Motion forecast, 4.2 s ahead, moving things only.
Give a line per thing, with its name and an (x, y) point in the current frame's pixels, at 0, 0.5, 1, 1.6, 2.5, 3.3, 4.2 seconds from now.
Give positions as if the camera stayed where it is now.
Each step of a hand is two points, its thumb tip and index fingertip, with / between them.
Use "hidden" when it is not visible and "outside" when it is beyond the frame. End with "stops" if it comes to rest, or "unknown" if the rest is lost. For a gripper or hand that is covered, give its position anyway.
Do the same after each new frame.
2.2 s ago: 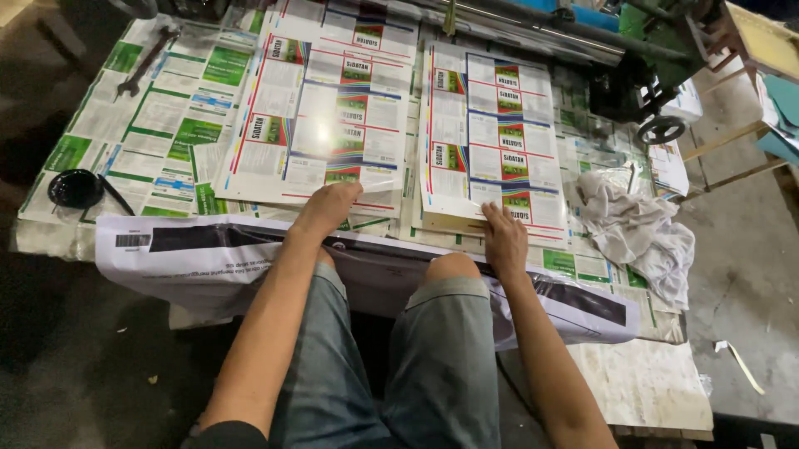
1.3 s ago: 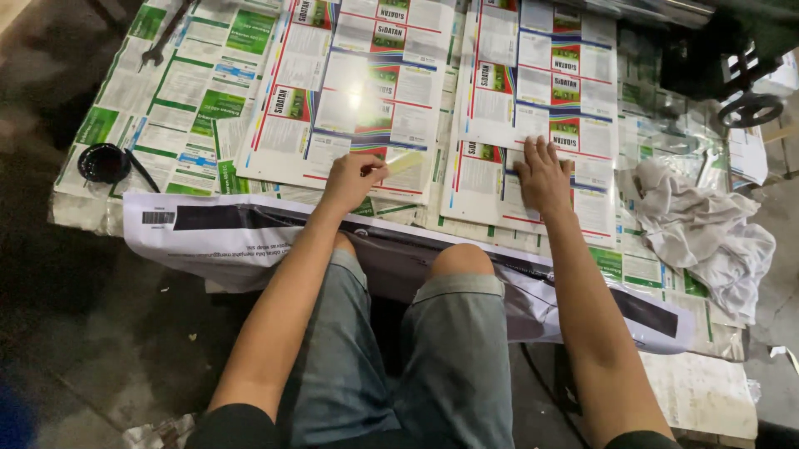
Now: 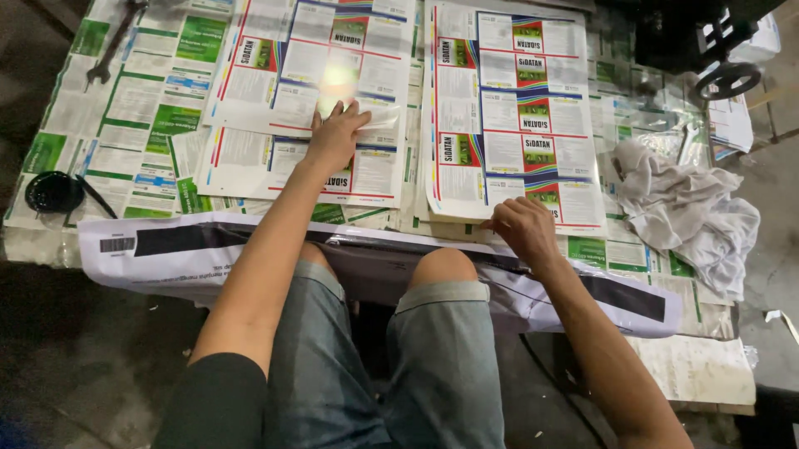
printed label sheet: (318, 52) (309, 34) (309, 34) hidden hidden hidden hidden
printed label sheet: (514, 112) (514, 108) (509, 113) (510, 74) (519, 43) hidden hidden
printed label sheet: (293, 168) (293, 168) (303, 121) (304, 89) (311, 84) (324, 58) (335, 7)
printed label sheet: hidden hidden hidden (477, 201) (512, 155) (507, 108) (508, 110)
printed label sheet: hidden hidden hidden hidden hidden (285, 165) (314, 111)
left hand: (358, 132)/(370, 116) (370, 166)/(364, 122) (359, 208)/(356, 179) (351, 192)/(353, 176) (350, 182)/(362, 166) (356, 135)/(369, 117) (364, 200)/(363, 175)
right hand: (489, 222)/(502, 220) (496, 197)/(497, 192) (485, 216)/(483, 199) (481, 170)/(479, 154) (493, 229)/(487, 214) (496, 210)/(495, 200) (488, 204)/(486, 179)

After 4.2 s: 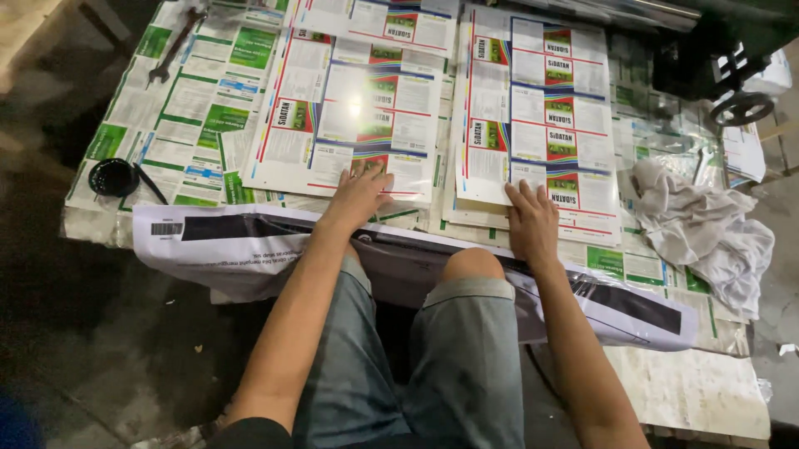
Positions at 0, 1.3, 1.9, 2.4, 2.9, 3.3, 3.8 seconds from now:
printed label sheet: (537, 115) (537, 48) (537, 48) hidden hidden hidden hidden
printed label sheet: (350, 115) (338, 97) (346, 96) (356, 62) (345, 58) (349, 41) (349, 41)
printed label sheet: hidden (523, 161) (523, 161) (530, 138) (520, 139) (537, 156) (526, 143)
printed label sheet: hidden hidden hidden (314, 174) (314, 174) (314, 174) (323, 146)
left hand: (390, 201)/(390, 177) (392, 186)/(396, 170) (388, 185)/(395, 173) (390, 160)/(397, 147) (388, 151)/(403, 119) (388, 229)/(381, 182) (377, 209)/(381, 191)
right hand: (510, 209)/(508, 185) (503, 236)/(500, 204) (496, 240)/(503, 215) (504, 247)/(503, 232) (510, 234)/(515, 234) (536, 224)/(537, 218) (511, 235)/(509, 217)

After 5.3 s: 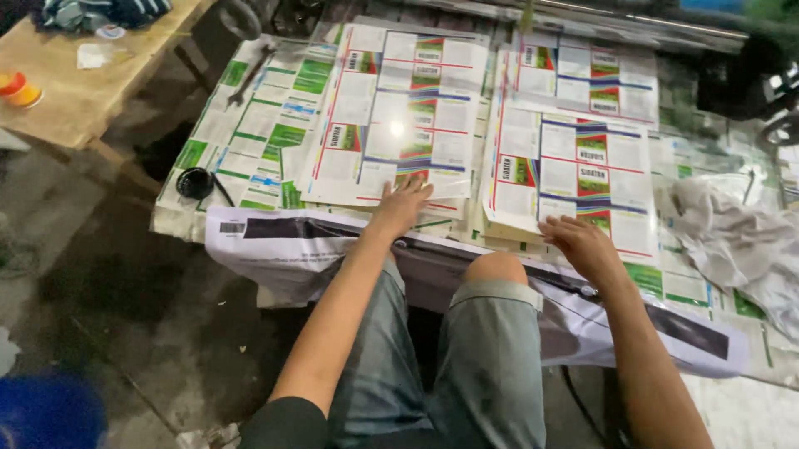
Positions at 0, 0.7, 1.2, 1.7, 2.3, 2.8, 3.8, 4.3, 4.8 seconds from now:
printed label sheet: (399, 115) (429, 94) (430, 82) (416, 51) (416, 51) hidden hidden hidden hidden
printed label sheet: (572, 175) (602, 144) (606, 134) (577, 141) (560, 144) (562, 120) (573, 64) (573, 64) hidden
printed label sheet: hidden (394, 168) (394, 168) (394, 168) (379, 135) (382, 111) (394, 105) (396, 91) (401, 70)
printed label sheet: hidden hidden hidden hidden hidden (545, 226) (545, 226) (567, 154) (560, 133)
left hand: (425, 205)/(431, 187) (423, 181)/(431, 166) (426, 167)/(436, 146) (433, 222)/(427, 179) (423, 201)/(423, 192) (418, 189)/(419, 190) (416, 193)/(422, 185) (422, 169)/(430, 161) (427, 148)/(434, 144)
right hand: (550, 243)/(542, 225) (553, 242)/(558, 236) (556, 244)/(557, 230) (553, 236)/(551, 213) (551, 232)/(550, 213) (547, 206)/(550, 186) (529, 250)/(543, 212) (545, 237)/(543, 228) (539, 228)/(549, 233)

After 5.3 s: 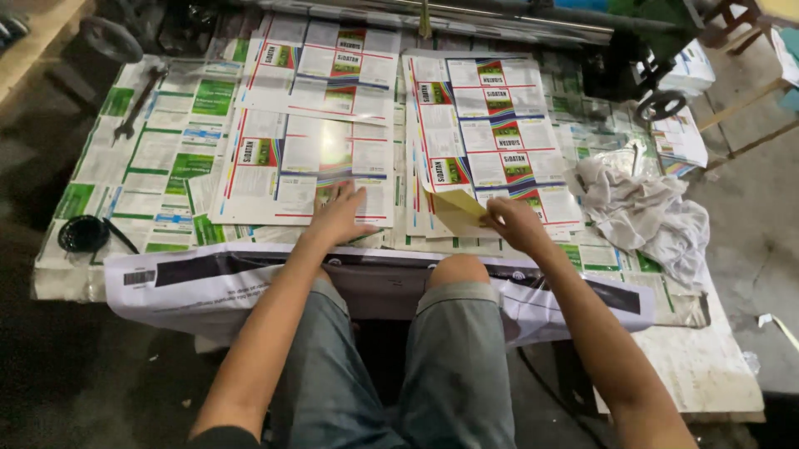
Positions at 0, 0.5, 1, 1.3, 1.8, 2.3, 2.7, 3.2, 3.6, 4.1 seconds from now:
printed label sheet: (487, 137) (490, 158) (485, 124) (487, 108) (475, 82) (475, 82) hidden hidden hidden hidden
printed label sheet: (310, 168) (311, 148) (311, 138) (314, 131) (302, 133) (310, 116) (314, 97) (302, 62) stops
printed label sheet: hidden hidden (487, 216) (487, 216) (487, 216) (490, 164) (486, 132) (479, 146) (465, 145) (460, 116)
printed label sheet: hidden hidden hidden hidden hidden (295, 199) (295, 199) (295, 199) (272, 174) (256, 131)
left hand: (373, 232)/(362, 188) (342, 223)/(348, 215) (341, 225)/(348, 214) (346, 217)/(350, 208) (343, 217)/(349, 205) (342, 197)/(350, 187) (341, 174)/(349, 165) (362, 235)/(354, 189) (362, 233)/(355, 198) (348, 219)/(354, 209)
right hand: (482, 221)/(496, 219) (465, 240)/(461, 216) (462, 198)/(455, 177) (458, 178)/(457, 156) (470, 245)/(464, 217) (485, 236)/(477, 213) (482, 235)/(475, 210) (496, 216)/(486, 197) (477, 234)/(472, 211) (462, 205)/(464, 178)

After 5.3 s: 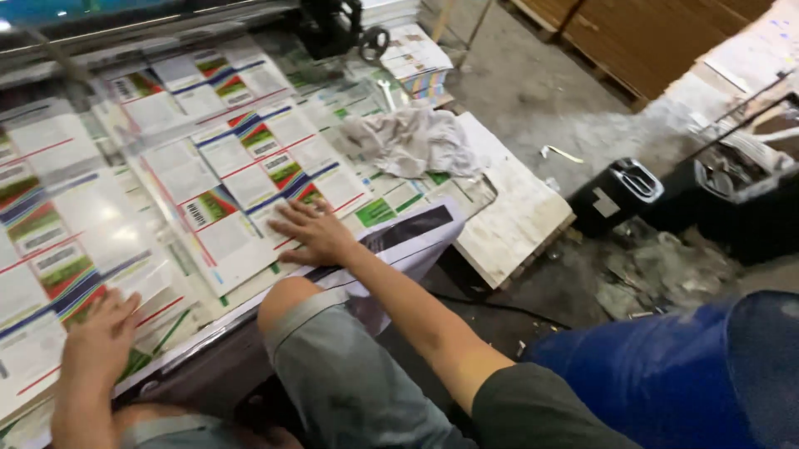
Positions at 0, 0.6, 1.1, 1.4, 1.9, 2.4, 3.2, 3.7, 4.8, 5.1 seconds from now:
printed label sheet: (56, 256) (64, 231) (51, 218) (53, 204) (15, 134) (15, 134) hidden hidden hidden hidden
printed label sheet: (250, 185) (250, 185) (250, 185) (250, 185) (250, 185) (250, 185) (250, 185) (250, 185) (198, 189) (223, 184)
printed label sheet: hidden hidden hidden hidden (67, 246) (67, 246) (67, 246) (67, 246) outside outside
left hand: (138, 314)/(138, 293) (118, 294)/(118, 276) (105, 273)/(100, 253) (102, 264)/(90, 246) (134, 277)/(113, 254) (134, 274)/(115, 251) (79, 99)/(85, 101) (174, 257)/(114, 217) (159, 298)/(158, 302) (156, 304)/(154, 307)
right hand: (283, 260)/(273, 221) (282, 264)/(272, 225) (282, 261)/(272, 222) (283, 261)/(272, 221) (287, 261)/(276, 221) (285, 259)/(277, 219) (285, 255)/(276, 217) (291, 207)/(274, 173) (293, 236)/(294, 236) (299, 260)/(305, 246)

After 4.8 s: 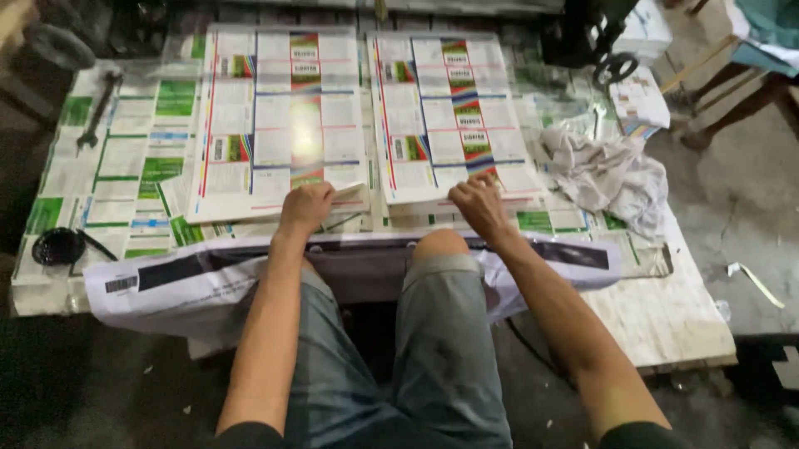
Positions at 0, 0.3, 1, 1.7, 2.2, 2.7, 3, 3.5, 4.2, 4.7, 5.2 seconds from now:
printed label sheet: (449, 115) (471, 118) (511, 89) (430, 66) (414, 33) (414, 33) (414, 33) hidden hidden hidden hidden
printed label sheet: (285, 122) (294, 119) (291, 112) (259, 97) (264, 101) (264, 88) (261, 73) (271, 55) (277, 20) (277, 20) hidden
printed label sheet: hidden hidden hidden (423, 150) (423, 150) (423, 150) (404, 83) (412, 56) (444, 100) (438, 104) (439, 81)
printed label sheet: hidden hidden hidden hidden hidden hidden (255, 179) (255, 179) (279, 136) (275, 119) (276, 108)
left hand: (333, 187)/(329, 189) (330, 190)/(326, 191) (323, 188)/(318, 188) (332, 185)/(326, 174) (328, 191)/(335, 175) (327, 171)/(331, 162) (329, 153)/(333, 144) (330, 135)/(336, 121) (323, 199)/(325, 177) (319, 194)/(319, 190) (322, 192)/(324, 179)
right hand: (453, 194)/(455, 194) (443, 216)/(454, 208) (466, 181)/(457, 160) (439, 162)/(429, 141) (426, 194)/(429, 160) (433, 199)/(434, 173) (436, 198)/(442, 183) (442, 196)/(436, 183) (455, 184)/(456, 183) (449, 182)/(440, 173) (436, 172)/(432, 155)

